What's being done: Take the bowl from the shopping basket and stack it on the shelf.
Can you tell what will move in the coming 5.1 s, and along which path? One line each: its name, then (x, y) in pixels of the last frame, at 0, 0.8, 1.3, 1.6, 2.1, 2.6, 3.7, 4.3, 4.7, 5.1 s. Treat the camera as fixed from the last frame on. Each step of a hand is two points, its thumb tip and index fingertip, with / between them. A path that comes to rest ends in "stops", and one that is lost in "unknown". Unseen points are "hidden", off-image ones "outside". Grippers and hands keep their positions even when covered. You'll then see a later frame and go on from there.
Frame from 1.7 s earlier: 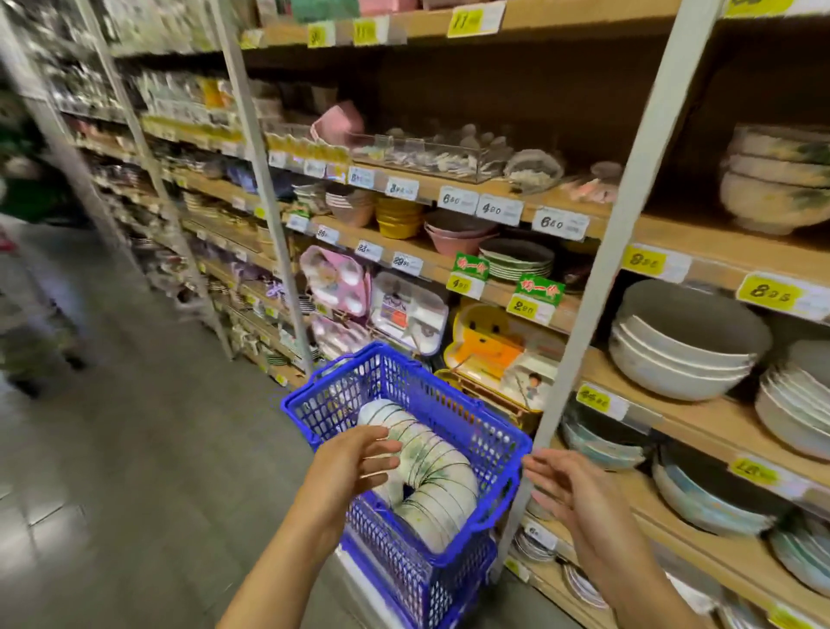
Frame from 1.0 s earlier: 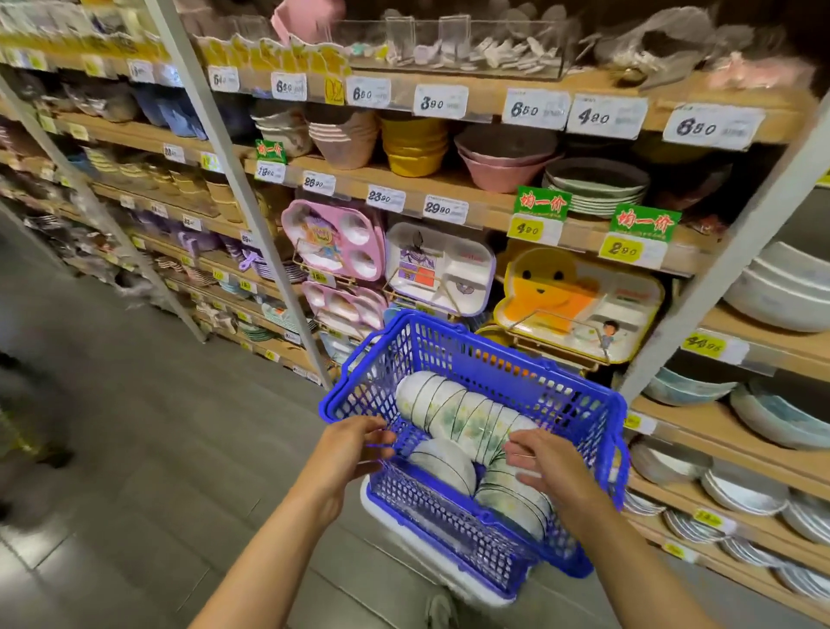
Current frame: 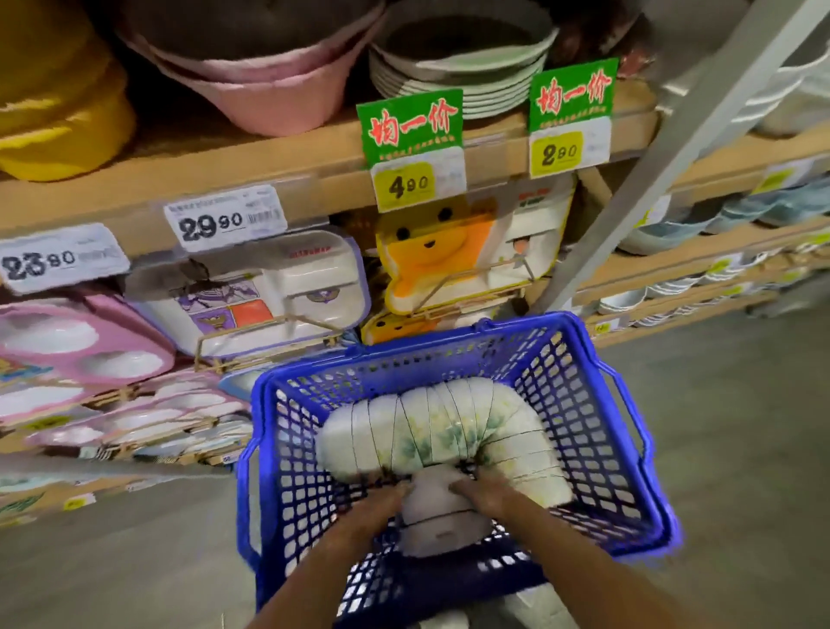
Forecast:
large white floral bowl with dark rim: (438, 499) (431, 504) (423, 500) (426, 495) (426, 495) (422, 494) (462, 444) outside hidden outside
left hand: (419, 484)/(417, 486) (427, 468)/(430, 484) (417, 473)/(417, 482) (427, 473)/(404, 473) (431, 485)/(403, 467) (442, 549)/(405, 469) (429, 390)/(449, 339) outside outside outside
right hand: (450, 487)/(462, 482) (411, 528)/(446, 473) (414, 534)/(436, 449) (427, 533)/(437, 445) (431, 541)/(437, 447) (425, 547)/(429, 445) (506, 370)/(493, 347) outside outside outside

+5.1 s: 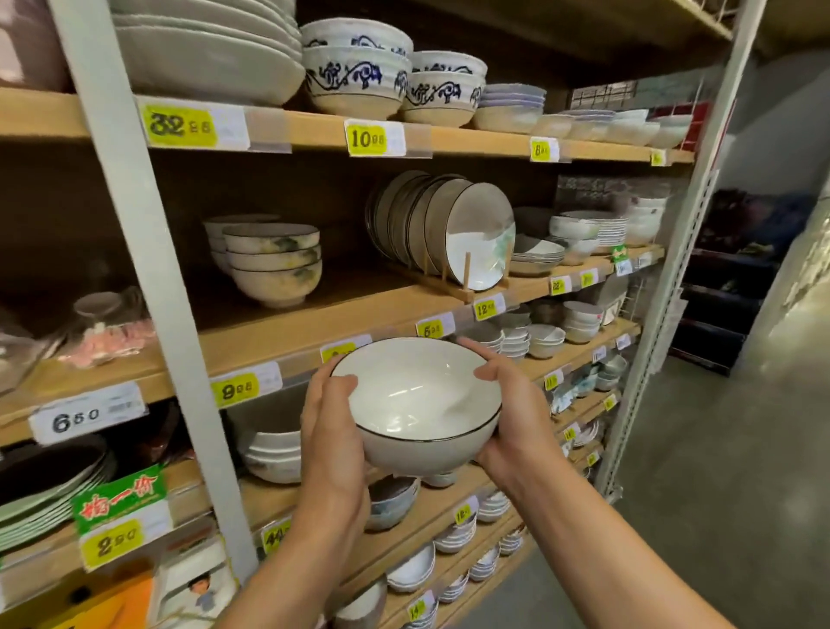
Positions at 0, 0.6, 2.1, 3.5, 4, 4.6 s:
large white floral bowl with dark rim: (415, 406) (348, 303) (315, 301) stops
left hand: (345, 375)/(355, 348) (300, 290)/(308, 269) (308, 279)/(259, 269) (292, 363)/(306, 343) outside outside
right hand: (475, 379)/(455, 342) (382, 271)/(365, 259) (349, 274)/(336, 270) (406, 331)/(394, 320) outside outside

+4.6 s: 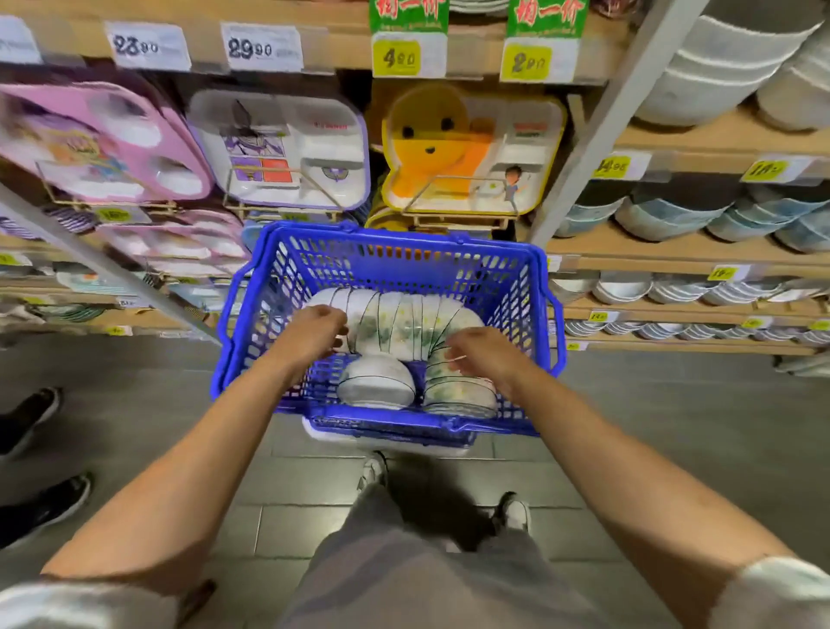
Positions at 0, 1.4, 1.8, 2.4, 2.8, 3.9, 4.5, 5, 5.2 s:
large white floral bowl with dark rim: (376, 383) (377, 347) (409, 265) (823, 158) outside outside outside outside outside
left hand: (342, 313)/(350, 321) (360, 355)/(364, 312) (358, 223)/(387, 199) (737, 91)/outside outside outside outside outside outside
right hand: (453, 344)/(448, 355) (409, 333)/(402, 312) (453, 225)/(447, 205) outside outside outside outside outside outside

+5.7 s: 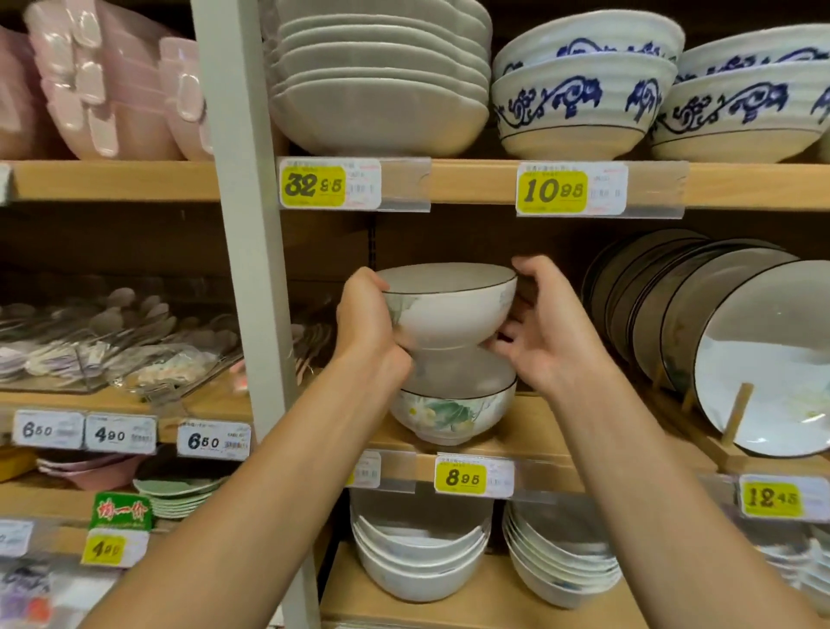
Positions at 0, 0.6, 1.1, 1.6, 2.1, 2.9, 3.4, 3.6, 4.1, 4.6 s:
large white floral bowl with dark rim: (445, 305) (442, 324) (448, 353) (446, 362) stops
left hand: (399, 287)/(406, 279) (397, 288)/(407, 297) (413, 318)/(408, 320) (409, 338)/(406, 336) (409, 348)/(402, 339) (369, 366)/(350, 347) outside outside outside outside
right hand: (502, 267)/(487, 272) (499, 308)/(487, 296) (508, 331)/(500, 329) (507, 347)/(490, 340) (509, 337)/(494, 341) (552, 370)/(539, 352) (495, 607)/(466, 590) outside outside outside

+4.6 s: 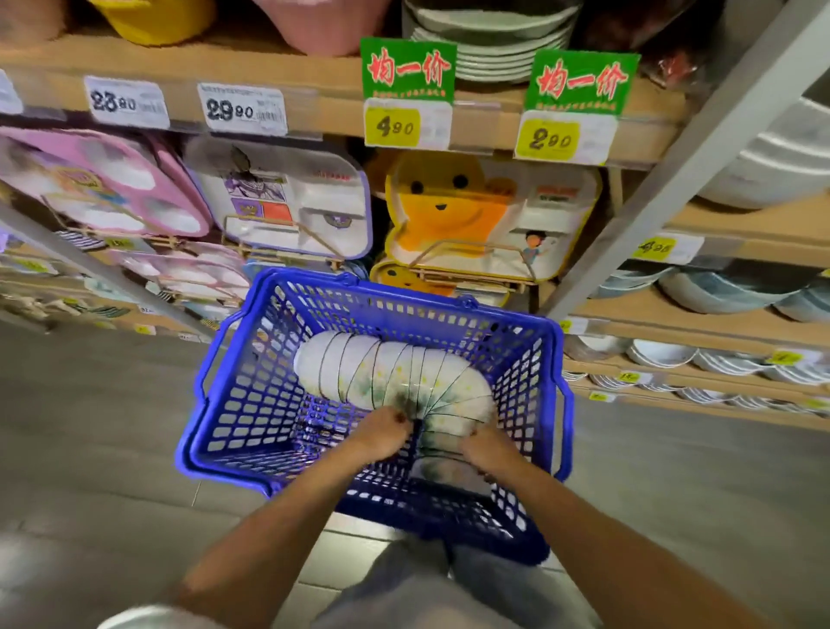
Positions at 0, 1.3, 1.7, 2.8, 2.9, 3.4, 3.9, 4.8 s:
small white floral bowl with dark rim: (451, 473) (448, 470) (451, 471) (469, 316) (486, 293) outside hidden outside
left hand: (408, 426)/(405, 439) (409, 472)/(409, 463) (422, 461)/(414, 457) (417, 313)/(437, 281) (410, 270)/(444, 238) outside unknown
right hand: (461, 440)/(462, 451) (479, 475)/(475, 442) (480, 464)/(467, 422) (538, 287)/(514, 219) (564, 264)/(541, 183) outside unknown

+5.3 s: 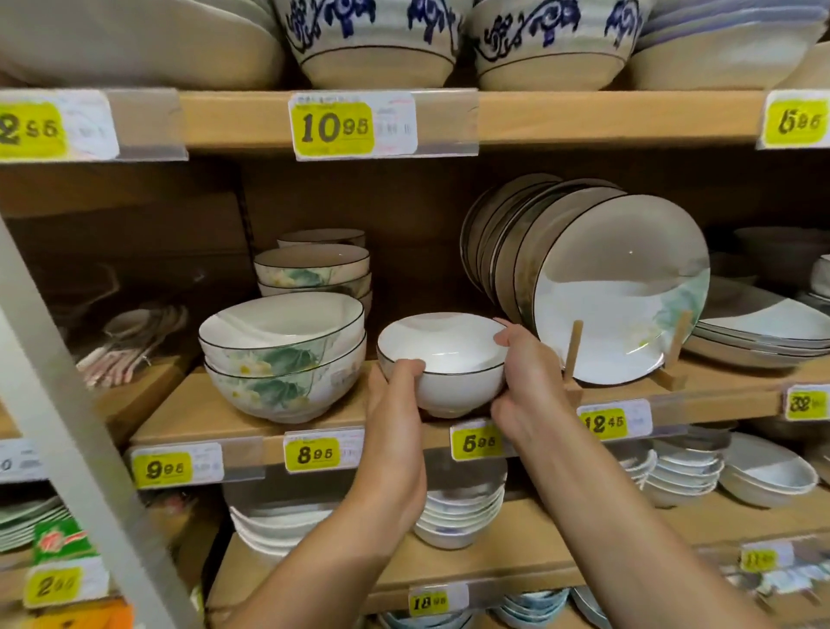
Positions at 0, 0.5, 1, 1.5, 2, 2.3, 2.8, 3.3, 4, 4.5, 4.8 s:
small white floral bowl with dark rim: (442, 362) (442, 350) (446, 348) (447, 347) (446, 346) (441, 347) (430, 360) (430, 360) hidden hidden hidden
left hand: (415, 362)/(415, 342) (395, 334)/(397, 328) (419, 355)/(419, 336) (431, 368)/(408, 328) (427, 363)/(400, 327) (424, 366)/(396, 332) (373, 489)/(406, 463) outside unknown
right hand: (492, 345)/(486, 319) (493, 341)/(493, 322) (507, 345)/(492, 330) (496, 333)/(490, 317) (495, 334)/(495, 318) (496, 331)/(489, 319) (532, 432)/(509, 413) outside outside outside outside

